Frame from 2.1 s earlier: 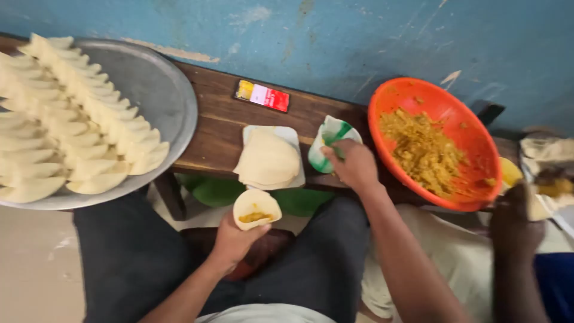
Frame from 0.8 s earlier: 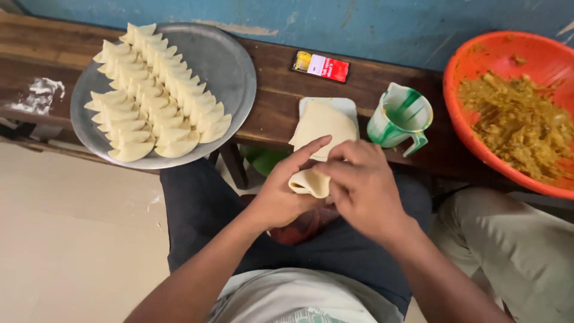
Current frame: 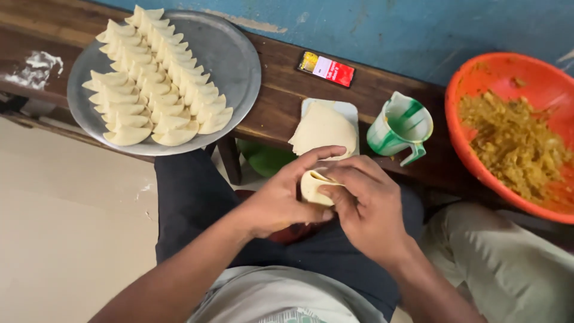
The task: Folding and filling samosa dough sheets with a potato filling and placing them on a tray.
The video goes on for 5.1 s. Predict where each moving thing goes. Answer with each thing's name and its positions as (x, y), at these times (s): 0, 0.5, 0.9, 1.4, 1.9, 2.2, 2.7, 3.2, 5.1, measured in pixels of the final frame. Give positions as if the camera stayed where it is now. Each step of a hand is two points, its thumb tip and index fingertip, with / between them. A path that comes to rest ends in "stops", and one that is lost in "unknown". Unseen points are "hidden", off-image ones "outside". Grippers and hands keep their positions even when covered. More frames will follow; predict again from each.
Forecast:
pale samosa dough wrapper: (319, 188) (319, 185) (315, 186) (308, 180) (292, 186) (325, 208) (336, 220) (316, 214) (109, 80)
left hand: (329, 222)/(350, 156) (341, 197)/(338, 206) (323, 202)/(340, 173) (305, 194)/(333, 164) (255, 147)/(295, 144) (285, 165)/(338, 167) (296, 171)/(358, 153) (269, 164)/(346, 163) (297, 175)/(302, 175)
right hand: (323, 191)/(324, 175) (306, 183)/(308, 170) (334, 184)/(341, 177) (345, 183)/(350, 175) (325, 190)/(327, 169) (314, 199)/(348, 146) (364, 236)/(387, 147) (379, 148)/(365, 89) (159, 42)/(160, 40)

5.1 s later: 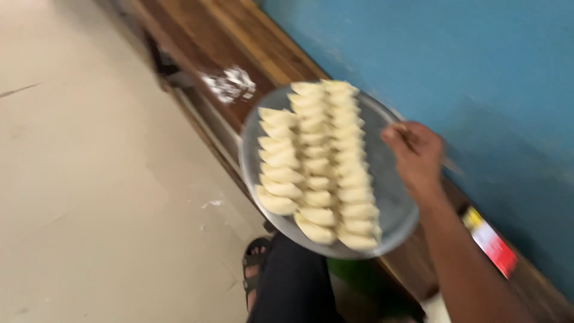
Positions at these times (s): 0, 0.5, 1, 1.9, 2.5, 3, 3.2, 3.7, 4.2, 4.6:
left hand: (411, 320)/(413, 320) outside outside outside outside outside outside outside outside outside
right hand: (390, 132)/(390, 129) (507, 293)/(510, 286) (499, 289)/(502, 286) outside outside outside outside outside outside outside

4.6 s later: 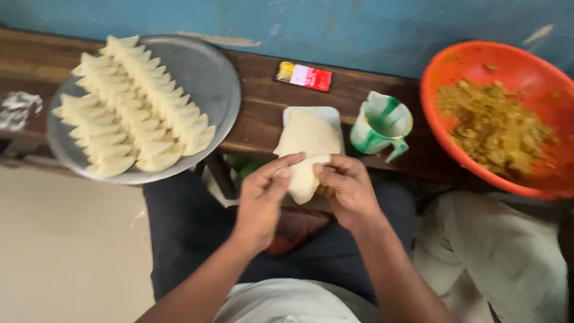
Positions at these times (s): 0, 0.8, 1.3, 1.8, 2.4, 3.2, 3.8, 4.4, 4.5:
pale samosa dough wrapper: (305, 178) (324, 197) (329, 203) (327, 196) (309, 168) (297, 169) (302, 192) (280, 170) (289, 169)
left hand: (288, 173)/(300, 164) (328, 217)/(329, 180) (329, 225)/(332, 183) (335, 217)/(337, 180) (318, 191)/(316, 147) (310, 185)/(304, 158) (315, 214)/(311, 188) (297, 193)/(289, 160) (301, 192)/(298, 158)
right hand: (319, 168)/(314, 167) (460, 130)/(467, 126) (442, 142)/(450, 143) (489, 133)/(481, 128) (330, 173)/(321, 165) (330, 190)/(313, 170) (457, 158)/(470, 146) (351, 123)/(356, 119) (318, 174)/(323, 147)

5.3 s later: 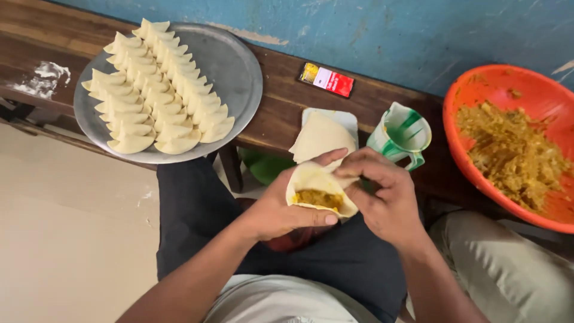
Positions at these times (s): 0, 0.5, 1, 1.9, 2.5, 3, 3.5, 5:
pale samosa dough wrapper: (319, 191) (316, 194) (317, 191) (306, 183) (308, 211) (308, 206) (304, 200) (92, 59)
left hand: (333, 218)/(343, 154) (333, 221)/(348, 164) (344, 204)/(348, 197) (312, 193)/(332, 156) (277, 160)/(332, 167) (270, 154)/(343, 153) (256, 154)/(328, 161) unknown
right hand: (347, 183)/(341, 173) (325, 195)/(326, 182) (310, 190)/(316, 183) (343, 182)/(348, 164) (320, 218)/(360, 174) (325, 190)/(330, 130) (385, 121)/(320, 94) (63, 57)/(51, 31)

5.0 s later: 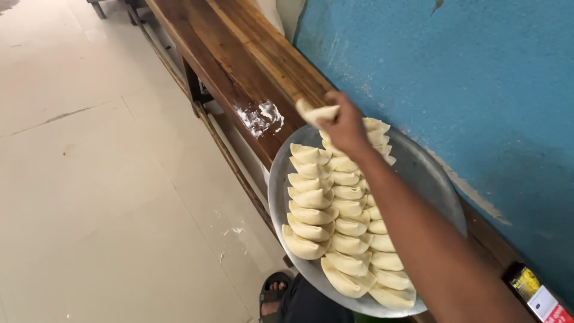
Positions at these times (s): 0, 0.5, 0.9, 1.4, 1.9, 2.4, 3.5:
pale samosa dough wrapper: (317, 113) (313, 130) stops
right hand: (320, 117)/(329, 94) (496, 240)/(510, 223) outside outside outside outside outside

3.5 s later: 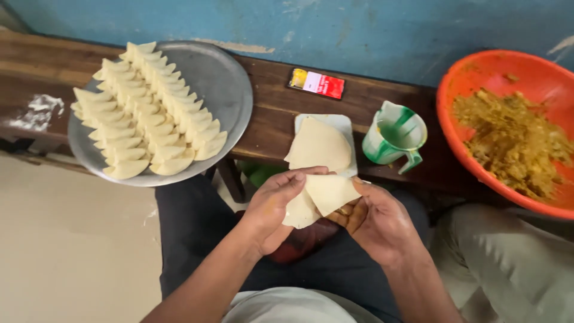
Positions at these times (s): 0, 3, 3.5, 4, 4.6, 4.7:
pale samosa dough wrapper: (319, 197) hidden hidden hidden (319, 186) (314, 185)
right hand: (360, 180)/(336, 179) (455, 127)/(450, 119) (462, 101)/(462, 98) (523, 117)/(517, 119) (331, 204)/(323, 198) (324, 207)/(318, 201)

